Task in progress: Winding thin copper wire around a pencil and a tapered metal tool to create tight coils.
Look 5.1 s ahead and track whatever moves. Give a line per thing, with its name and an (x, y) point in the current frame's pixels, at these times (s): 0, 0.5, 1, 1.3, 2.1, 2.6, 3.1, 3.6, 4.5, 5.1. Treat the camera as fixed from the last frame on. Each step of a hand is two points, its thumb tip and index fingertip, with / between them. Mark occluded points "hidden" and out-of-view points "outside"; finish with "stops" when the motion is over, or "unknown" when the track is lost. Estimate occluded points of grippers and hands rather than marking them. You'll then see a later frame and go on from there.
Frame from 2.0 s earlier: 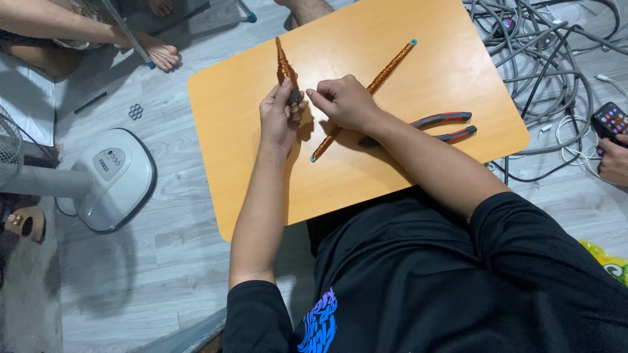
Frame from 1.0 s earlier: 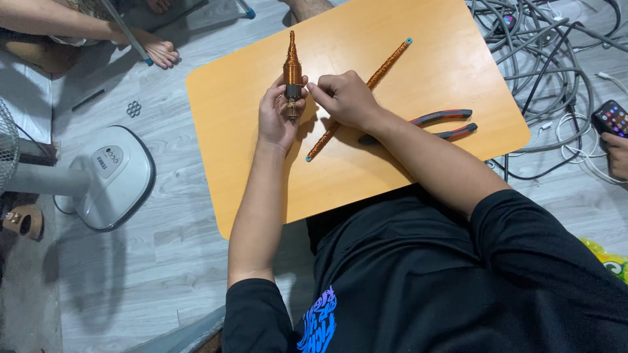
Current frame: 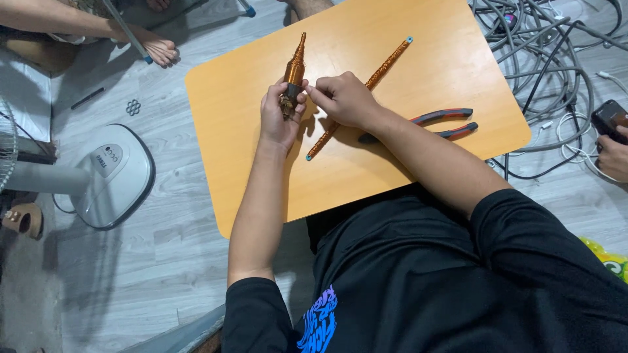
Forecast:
left hand: (283, 81)/(293, 72) (281, 80)/(294, 80) (286, 73)/(292, 88) (282, 74)/(295, 82) (298, 81)/(290, 88) (289, 79)/(296, 84) (297, 80)/(295, 81) (291, 79)/(300, 84) (290, 90)/(299, 77) (295, 92)/(301, 85)

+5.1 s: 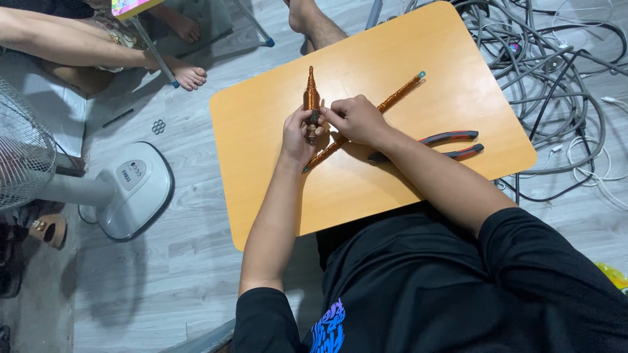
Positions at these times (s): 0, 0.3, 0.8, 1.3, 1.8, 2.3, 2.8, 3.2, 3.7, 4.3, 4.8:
left hand: (309, 112)/(316, 105) (309, 109)/(315, 105) (307, 109)/(315, 105) (307, 113)/(317, 99) (310, 112)/(319, 99) (313, 108)/(316, 103) (317, 107)/(316, 100) (303, 98)/(305, 106) (302, 98)/(302, 106) (300, 100)/(308, 103) (300, 106)/(309, 99)

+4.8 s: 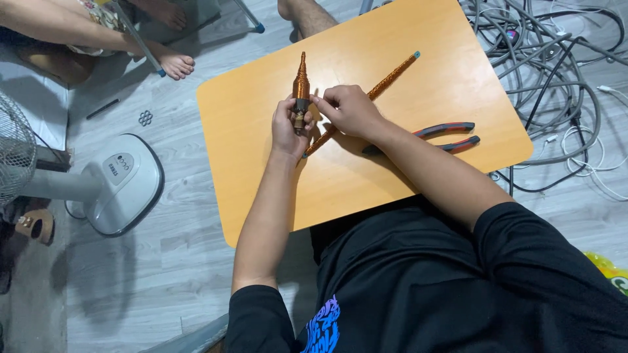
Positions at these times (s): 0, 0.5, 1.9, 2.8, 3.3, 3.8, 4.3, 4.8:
left hand: (291, 98)/(301, 90) (300, 94)/(304, 96) (306, 95)/(311, 84) (304, 90)/(302, 83) (303, 94)/(303, 84) (289, 88)/(302, 92) (285, 82)/(294, 95) (286, 84)/(296, 92)

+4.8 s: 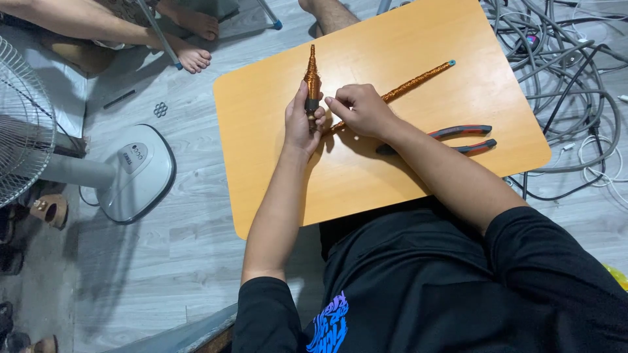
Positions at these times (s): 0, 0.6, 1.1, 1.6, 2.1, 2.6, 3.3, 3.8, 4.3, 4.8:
pencil wrapped in copper wire: (387, 98) (387, 99) (390, 97) (390, 99) (390, 97) (401, 97) (410, 102) (419, 110) (424, 112) (424, 112)
left hand: (303, 80)/(312, 89) (302, 87)/(311, 91) (312, 89)/(314, 91) (314, 89)/(316, 91) (320, 91)/(314, 90) (318, 88)/(318, 90) (306, 83)/(312, 97) (313, 85)/(315, 93) (308, 85)/(321, 92) (315, 95)/(320, 94)

